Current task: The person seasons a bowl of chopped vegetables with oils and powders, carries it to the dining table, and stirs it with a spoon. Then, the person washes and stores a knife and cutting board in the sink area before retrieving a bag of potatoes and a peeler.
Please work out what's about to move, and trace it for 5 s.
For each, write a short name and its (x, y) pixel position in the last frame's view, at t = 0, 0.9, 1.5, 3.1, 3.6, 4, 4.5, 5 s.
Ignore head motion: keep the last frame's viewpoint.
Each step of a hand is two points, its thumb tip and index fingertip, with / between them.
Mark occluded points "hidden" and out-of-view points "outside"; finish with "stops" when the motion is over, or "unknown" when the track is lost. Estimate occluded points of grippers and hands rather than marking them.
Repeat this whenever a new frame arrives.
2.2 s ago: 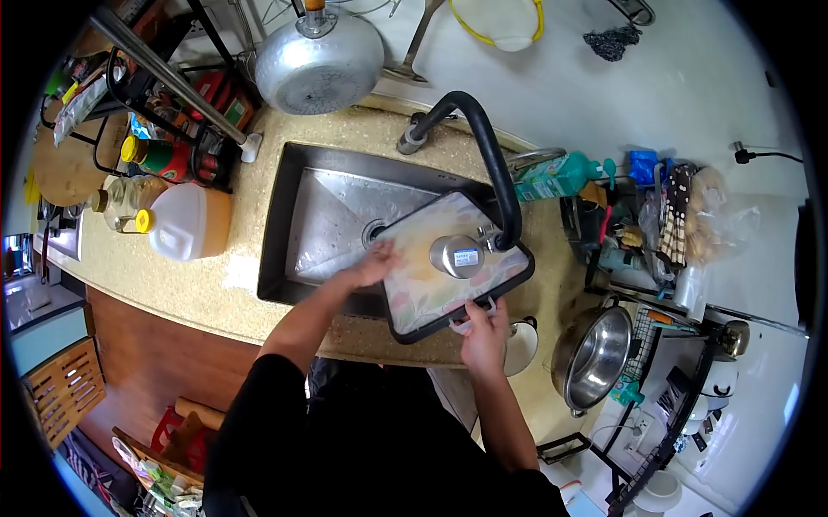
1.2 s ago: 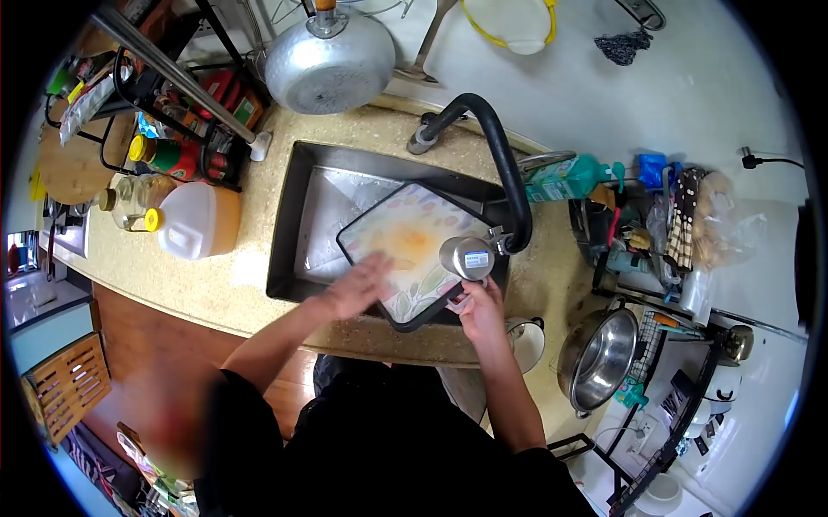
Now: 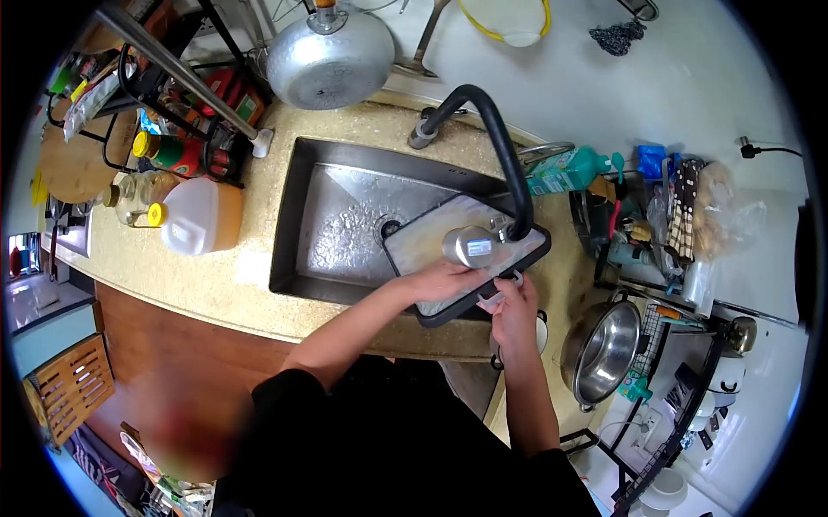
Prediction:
rectangular cutting board with dark rim: (463, 258) (496, 283) (510, 267) (423, 359) (418, 418) (390, 429) (354, 402) (271, 379)
metal faucet handle: (422, 134) (422, 134) (449, 129) (424, 134) stops
left hand: (478, 275)/(487, 264) (454, 182)/(464, 187) (474, 138)/(475, 119) (332, 306)/(347, 279) (373, 423)/(387, 417) (355, 424)/(367, 430) (295, 370)/(292, 346) (224, 376)/(236, 362)
right hand: (500, 280)/(505, 264) (521, 315)/(528, 293) (520, 288)/(532, 270) (471, 424)/(489, 400) (455, 463)/(482, 438) (466, 454)/(496, 426) (416, 439)/(425, 435) (325, 442)/(319, 450)

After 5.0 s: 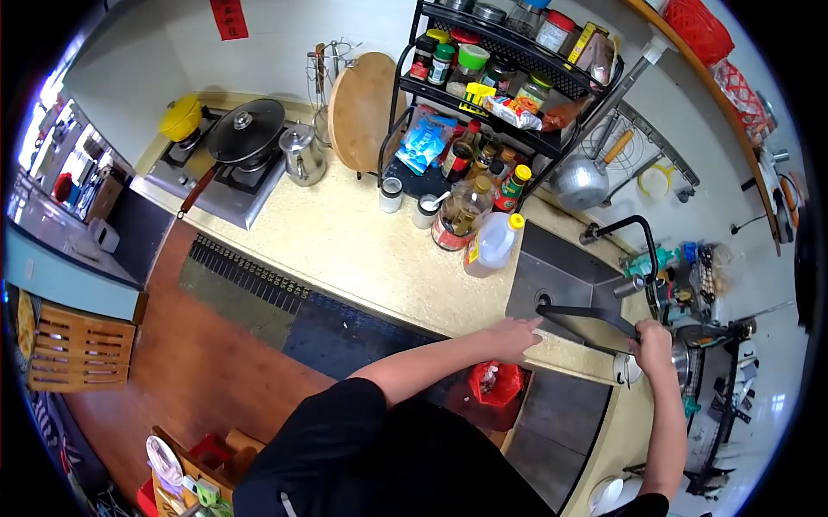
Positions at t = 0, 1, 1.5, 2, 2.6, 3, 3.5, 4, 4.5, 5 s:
rectangular cutting board with dark rim: (593, 328) (311, 260) (234, 188) (247, 182) (293, 104) (346, 67) (371, 54) stops
round wooden chopping board: (364, 112) (364, 112) (364, 112) (372, 104) (381, 104) (386, 102) (371, 121) stops
left hand: (517, 354)/(534, 339) (369, 361)/(322, 290) (258, 262)/(240, 213) (229, 232)/(229, 221) (249, 143)/(246, 129) (324, 85)/(323, 79) (360, 72)/(352, 67) (280, 144)/(327, 159) (563, 382)/(552, 391) (581, 430)/(577, 435)
right hand: (633, 345)/(641, 338) (316, 219)/(329, 176) (218, 156)/(234, 133) (357, 104)/(364, 73) (369, 112)/(392, 75) (363, 109)/(392, 77) (355, 162)/(369, 143) (368, 370)/(382, 367) (476, 480)/(486, 453) (474, 471)/(473, 468)

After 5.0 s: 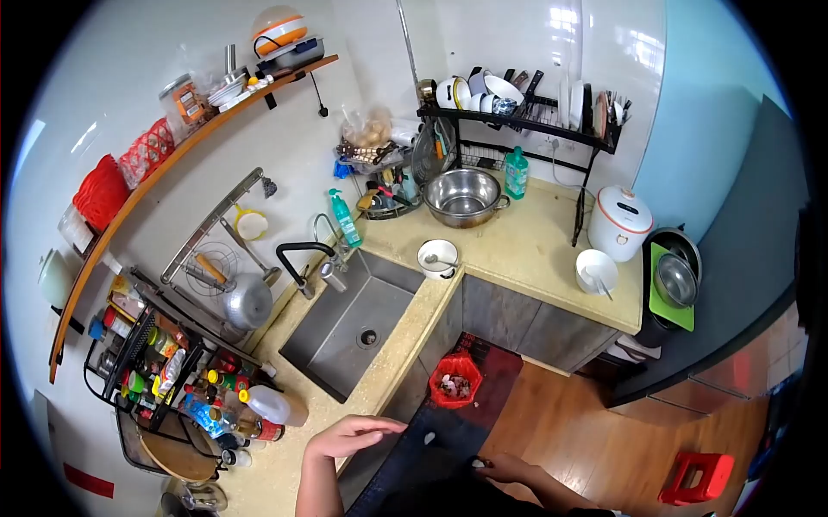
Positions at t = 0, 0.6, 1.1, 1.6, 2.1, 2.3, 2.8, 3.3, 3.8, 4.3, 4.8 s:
clear plastic bag of potatoes: (366, 128) (366, 128) (366, 128) (368, 131) (365, 135) (367, 130) (365, 127) (373, 116) (433, 233) (421, 278) (420, 329)
left hand: (379, 426)/(398, 419) (383, 347)/(376, 340) (424, 353)/(413, 349) (442, 328)/(429, 328) (448, 334)/(435, 336) (450, 342)/(438, 346) (446, 334)/(435, 340) (396, 253)/(380, 245) (422, 234)/(387, 229) (403, 275)/(408, 292) (402, 331)/(396, 341)
right hand: (476, 471)/(480, 466) (450, 328)/(450, 319) (365, 110)/(367, 93) (368, 126)/(363, 122) (361, 116)/(355, 114) (356, 104)/(354, 106) (348, 89)/(346, 92) (348, 78)/(345, 80) (383, 202)/(382, 204) (431, 167)/(431, 165) (437, 149)/(440, 146)

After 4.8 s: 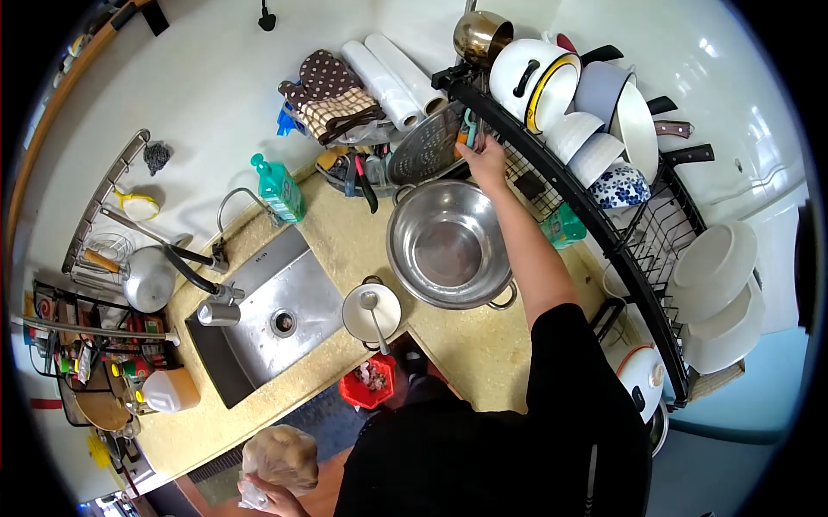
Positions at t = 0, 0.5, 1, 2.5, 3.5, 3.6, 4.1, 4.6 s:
clear plastic bag of potatoes: (279, 460) (285, 463) (288, 457) outside outside outside outside outside
teal vegetable peeler: (471, 129) (483, 143) (490, 172) outside outside outside outside outside
left hand: (253, 472)/(248, 471) (263, 481)/(262, 483) (261, 477)/(264, 477) outside outside outside outside outside
right hand: (458, 142)/(467, 138) (470, 134)/(477, 133) (502, 175)/(506, 170) outside outside outside outside outside

